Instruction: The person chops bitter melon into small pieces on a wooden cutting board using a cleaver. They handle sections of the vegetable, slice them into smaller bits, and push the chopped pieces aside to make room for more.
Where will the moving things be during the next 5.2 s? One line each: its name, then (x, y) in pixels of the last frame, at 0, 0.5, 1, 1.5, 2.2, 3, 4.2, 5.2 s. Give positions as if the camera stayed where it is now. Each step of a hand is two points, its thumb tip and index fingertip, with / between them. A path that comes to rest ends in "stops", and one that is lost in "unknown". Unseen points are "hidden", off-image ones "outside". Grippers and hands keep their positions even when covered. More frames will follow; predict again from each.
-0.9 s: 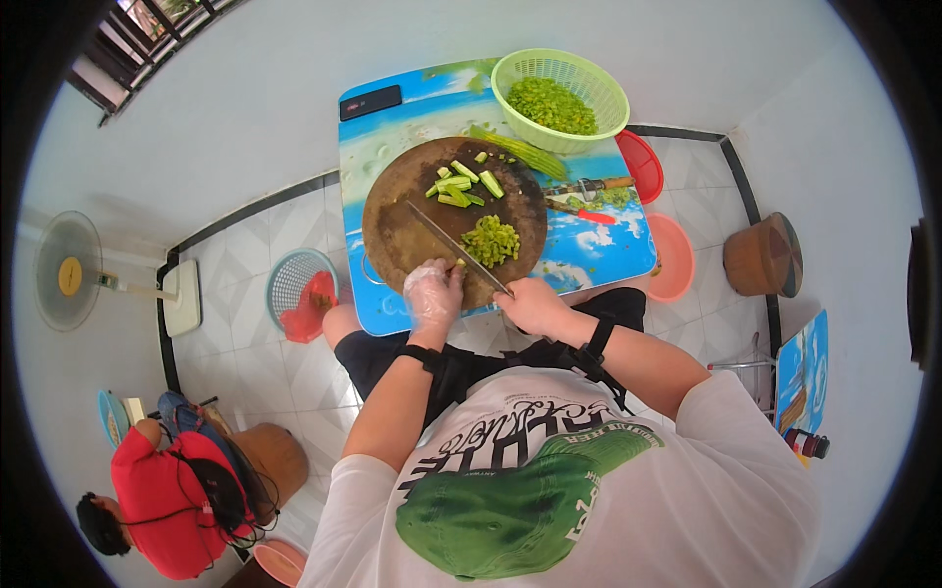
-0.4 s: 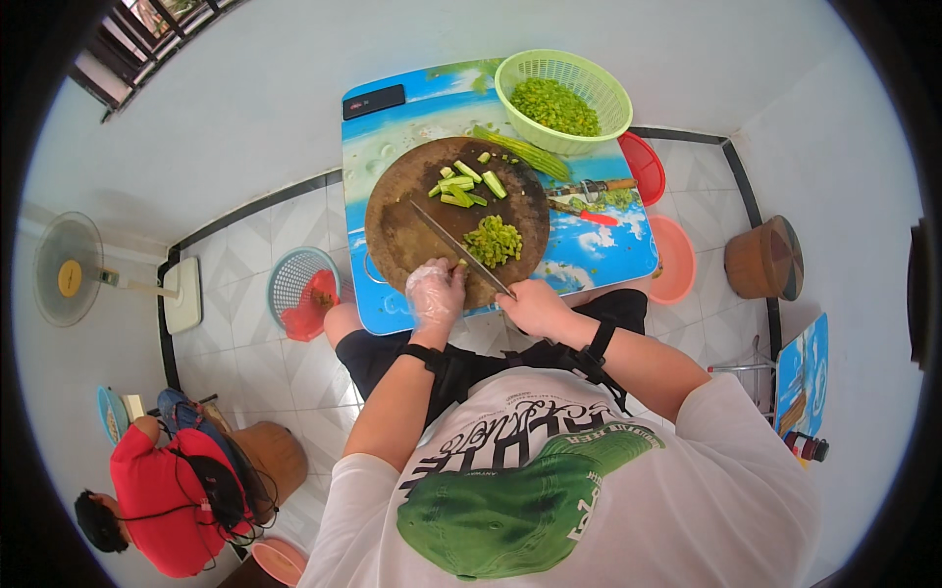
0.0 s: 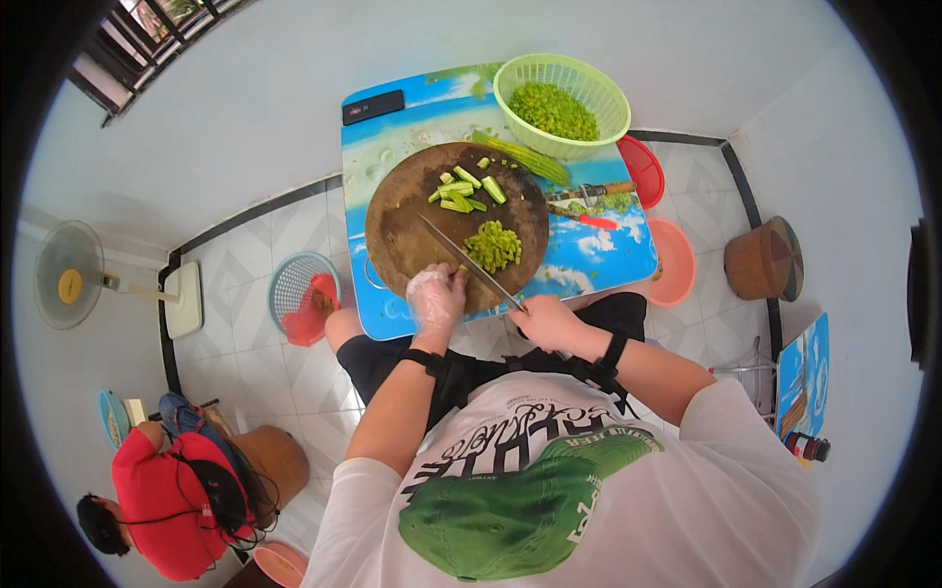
steel cleaver: (474, 265) (467, 260) (465, 255) (467, 258) (456, 251) (464, 258) (487, 279) (465, 256)
right hand: (511, 311)/(525, 332) (504, 303)/(519, 319) (500, 300)/(515, 318) (502, 303)/(516, 318) (492, 294)/(507, 310) (497, 304)/(512, 315) (524, 321)/(538, 342) (500, 303)/(514, 316)

